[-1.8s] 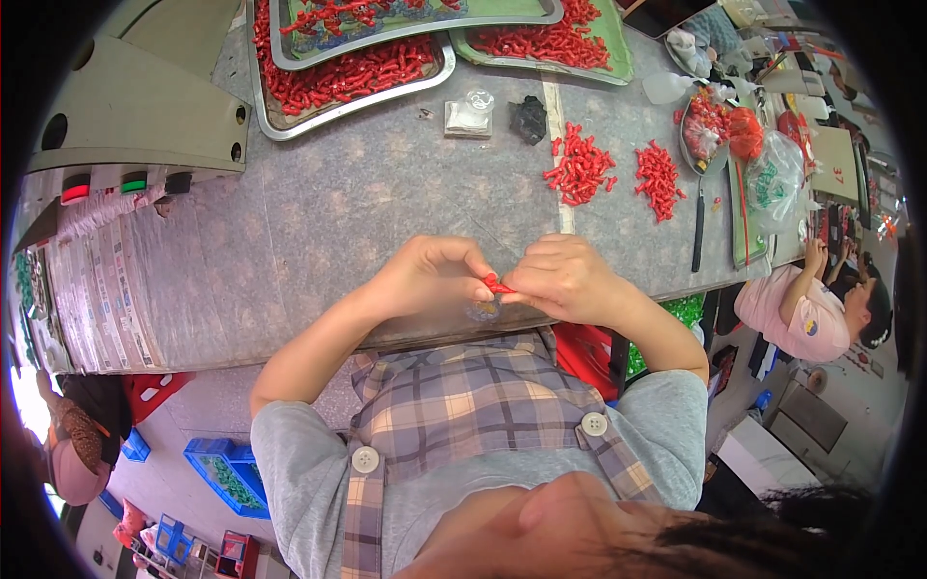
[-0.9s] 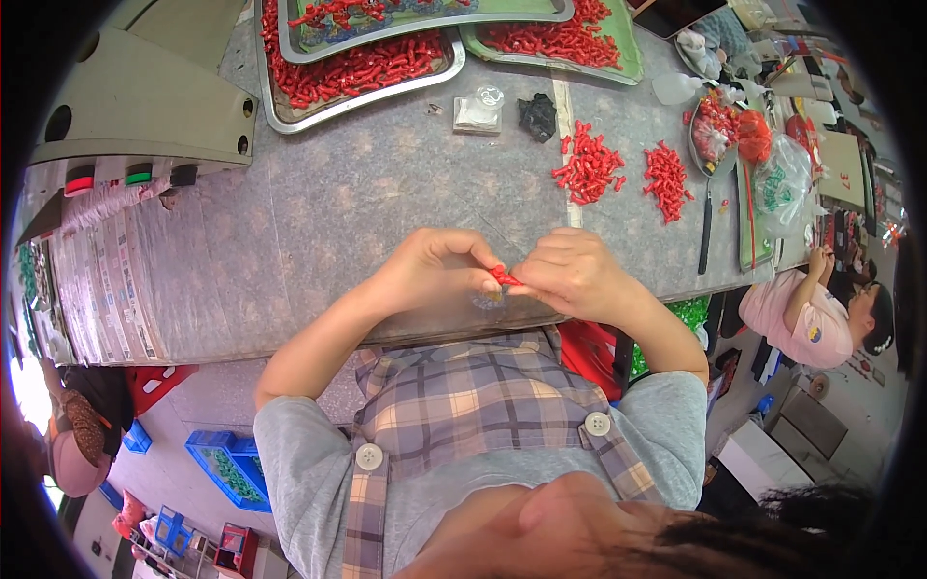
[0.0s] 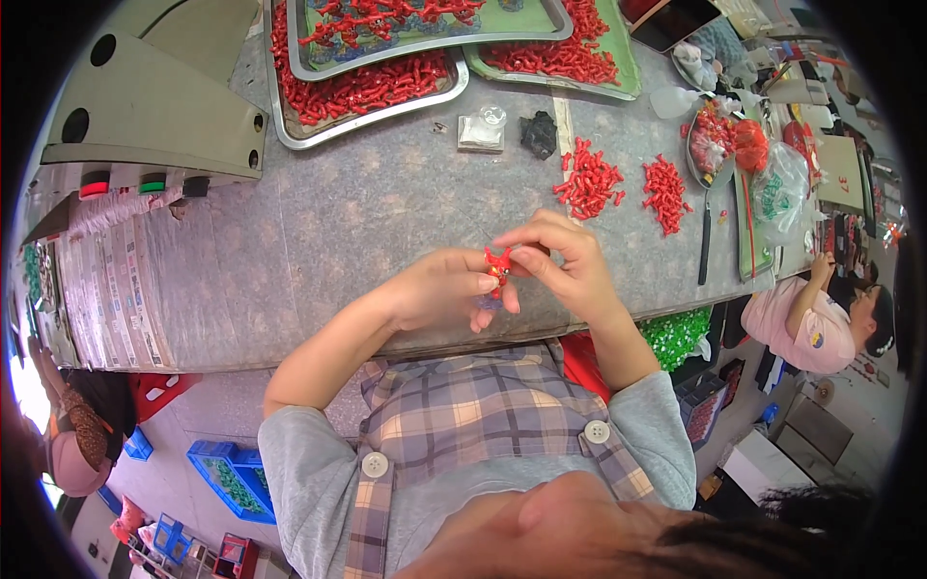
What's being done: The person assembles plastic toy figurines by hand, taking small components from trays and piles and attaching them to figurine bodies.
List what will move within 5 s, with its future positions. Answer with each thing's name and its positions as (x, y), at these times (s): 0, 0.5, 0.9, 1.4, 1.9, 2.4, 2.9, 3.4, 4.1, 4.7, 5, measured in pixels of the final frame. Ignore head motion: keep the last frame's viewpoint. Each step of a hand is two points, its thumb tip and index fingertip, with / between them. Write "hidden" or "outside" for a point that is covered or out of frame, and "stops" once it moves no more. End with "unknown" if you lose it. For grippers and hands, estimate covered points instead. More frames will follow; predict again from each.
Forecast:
red figurine with blue base: (497, 272) (491, 260) (493, 264) (468, 231) (485, 245) (470, 239) (468, 220) (473, 223) (468, 222) (473, 231) (479, 240)
small red plastic arm piece: hidden hidden hidden hidden (535, 248) (509, 259) (508, 123) (510, 143) (512, 180) (500, 228) (507, 244)
left hand: (493, 274)/(520, 273) (497, 273)/(513, 262) (500, 278)/(513, 258) (481, 247)/(491, 233) (503, 266)/(506, 252) (495, 249)/(503, 254) (472, 209)/(484, 204) (474, 215)/(483, 212) (470, 227)/(473, 211) (477, 243)/(473, 215) (478, 251)/(474, 230)
right hand: (514, 253)/(505, 240) (514, 258)/(507, 244) (613, 212)/(616, 203) (644, 210)/(649, 202) (553, 256)/(553, 248) (506, 268)/(511, 246) (521, 133)/(520, 118) (522, 133)/(508, 115) (516, 184)/(512, 167) (498, 236)/(496, 219) (499, 251)/(497, 231)

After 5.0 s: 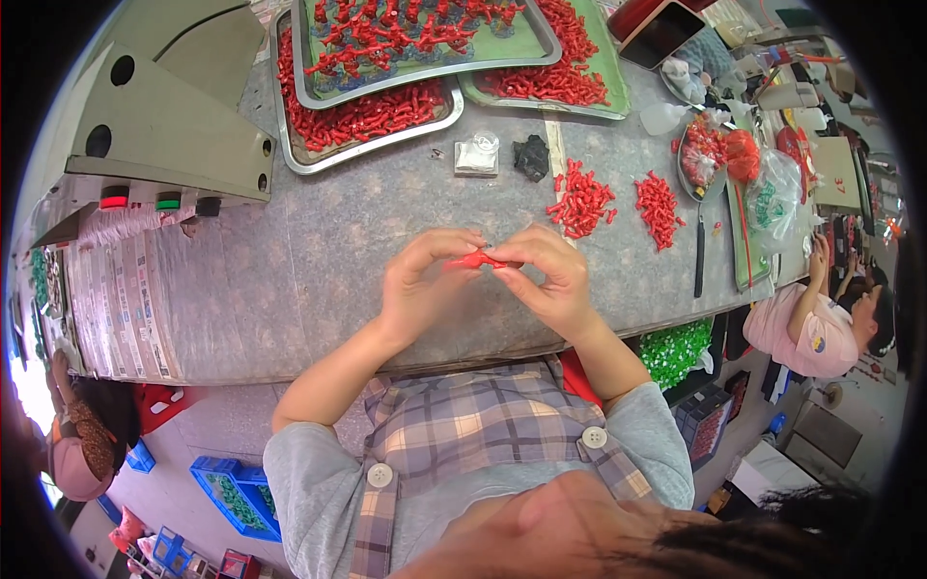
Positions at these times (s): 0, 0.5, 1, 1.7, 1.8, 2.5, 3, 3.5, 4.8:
red figurine with blue base: (477, 261) (490, 277) (491, 288) (492, 297) (492, 298) (493, 300) (492, 300) (491, 311) (500, 337)
small red plastic arm piece: (503, 263) (507, 281) (510, 296) (510, 304) (510, 305) (510, 305) (509, 305) (509, 316) hidden
left hand: (476, 272)/(471, 251) (485, 285)/(482, 265) (491, 301)/(488, 277) (492, 308)/(488, 289) (492, 309)/(491, 289) (492, 317)/(487, 296) unknown
right hand: (495, 271)/(493, 251) (502, 294)/(512, 265) (505, 313)/(523, 286) (505, 320)/(524, 299) (504, 321)/(524, 300) (504, 325)/(527, 306) (504, 324)/(524, 308) (505, 337)/(526, 316) (513, 347)/(533, 329)

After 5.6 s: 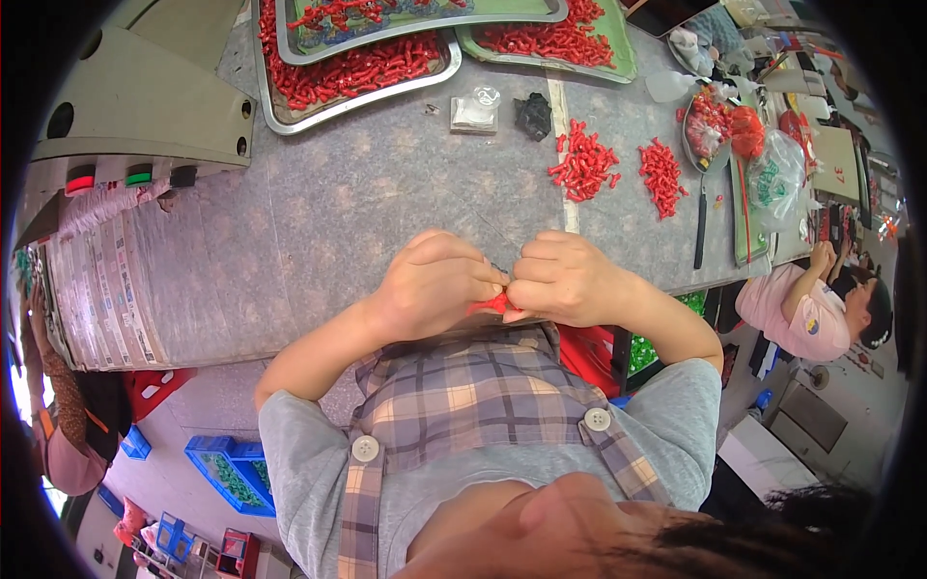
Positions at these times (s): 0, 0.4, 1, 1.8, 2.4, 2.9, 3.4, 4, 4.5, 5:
red figurine with blue base: (495, 301) (495, 305) (498, 285) (499, 95) hidden hidden hidden hidden hidden hidden
left hand: (494, 301)/(488, 290) (484, 300)/(494, 295) (491, 284)/(490, 281) (501, 106)/(493, 84) outside (112, 160)/(122, 154) unknown
right hand: (512, 321)/(531, 296) (512, 316)/(530, 296) (513, 297)/(538, 281) (541, 243)/(564, 222) (547, 196)/(554, 197) (524, 218)/(530, 219) (514, 239)/(519, 240) (492, 250)/(507, 250) (491, 246)/(504, 248) (494, 240)/(505, 242)

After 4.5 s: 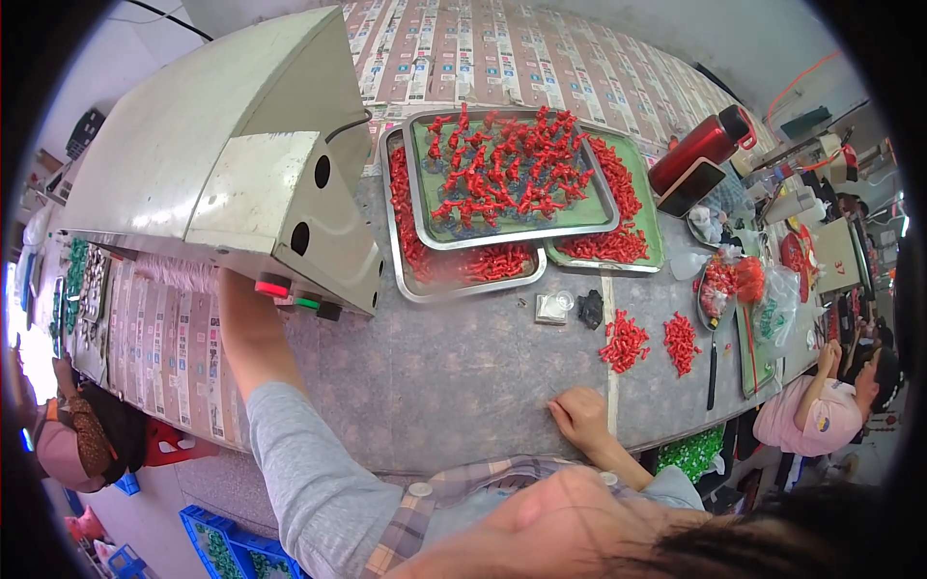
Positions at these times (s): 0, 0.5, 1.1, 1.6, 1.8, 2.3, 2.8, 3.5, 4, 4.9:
red figurine with blue base: hidden hidden hidden hidden hidden (366, 381) (540, 378) (541, 376) (540, 366) (529, 363)
small red plastic arm piece: hidden hidden hidden hidden hidden hidden hidden (571, 369) (552, 373) (552, 371)
right hand: (548, 405)/(559, 407) (551, 400)/(560, 402) (554, 396)/(560, 398) (555, 393)/(562, 396) (551, 392)/(558, 395) (551, 396)/(558, 397) (610, 321)/(616, 316) (577, 363)/(575, 356) (553, 379)/(551, 367) (555, 373)/(554, 359)

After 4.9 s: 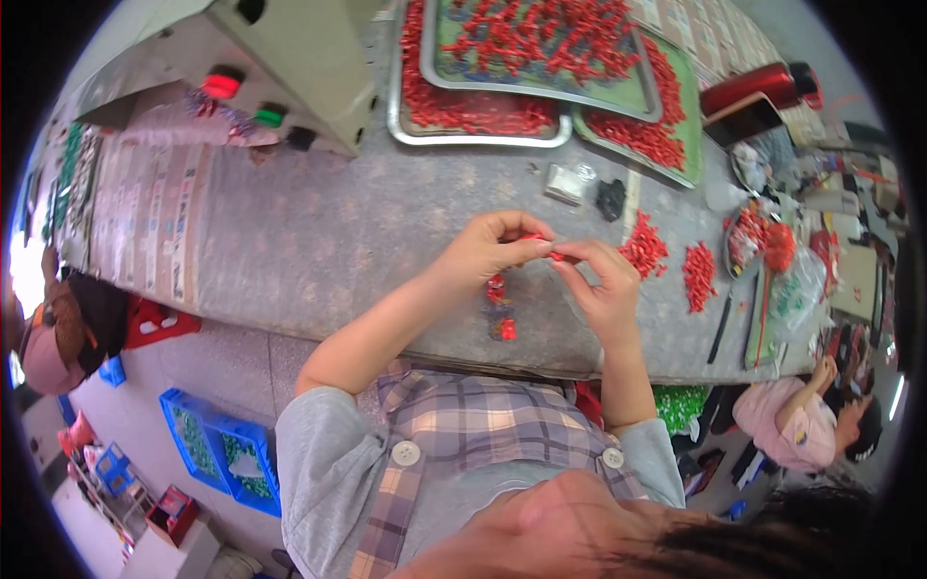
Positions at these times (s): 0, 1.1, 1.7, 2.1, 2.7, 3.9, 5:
red figurine with blue base: (533, 240) (536, 236) (551, 242) (547, 241) (551, 251) (556, 273) (546, 298)
small red plastic arm piece: (558, 256) hidden hidden hidden (582, 245) (567, 279) (556, 300)
left hand: (547, 249)/(550, 242) (538, 223)/(548, 219) (554, 232)/(561, 229) (549, 229)/(554, 224) (547, 238)/(555, 240) (555, 273)/(569, 251) (543, 301)/(546, 290)
right hand: (560, 260)/(563, 242) (596, 172)/(605, 166) (597, 171)/(607, 164) (597, 171)/(604, 163) (586, 250)/(590, 239) (563, 287)/(586, 284) (567, 304)/(575, 302)

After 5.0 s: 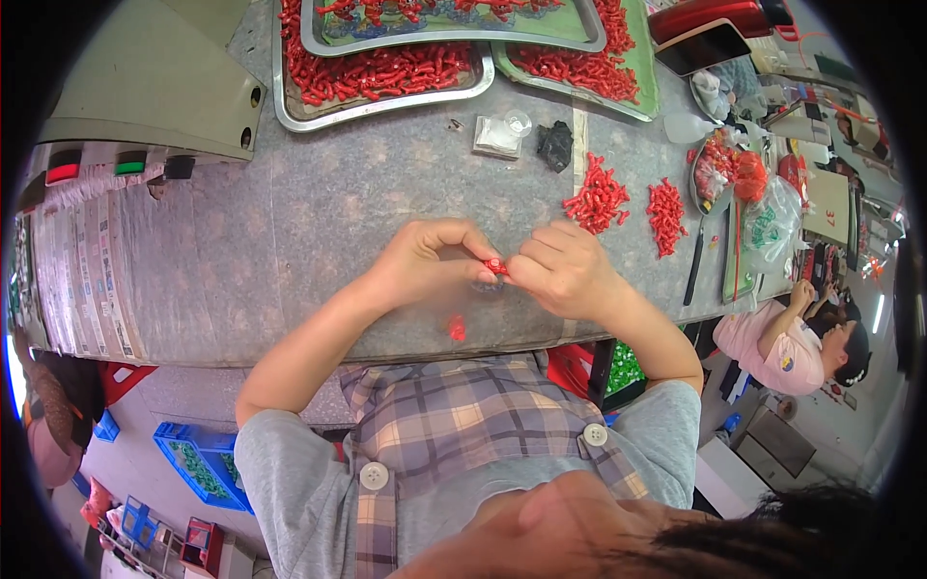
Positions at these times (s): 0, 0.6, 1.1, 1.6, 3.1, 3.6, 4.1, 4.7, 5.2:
red figurine with blue base: (492, 271) (502, 284) (494, 272) (493, 268) (494, 263) (492, 263) (504, 271) (509, 255) (510, 253)
small red plastic arm piece: (504, 271) (512, 285) (507, 267) (506, 264) hidden hidden (521, 274) (525, 239) (527, 241)
left hand: (489, 275)/(490, 262) (493, 296)/(497, 280) (490, 271)/(489, 258) (493, 267)/(491, 254) (493, 262)/(491, 253) (478, 258)/(477, 250) (503, 278)/(503, 265) (497, 260)/(518, 240) (494, 242)/(521, 245)
right hand: (517, 273)/(526, 270) (522, 290)/(536, 287) (506, 278)/(532, 272) (505, 274)/(532, 268) unknown

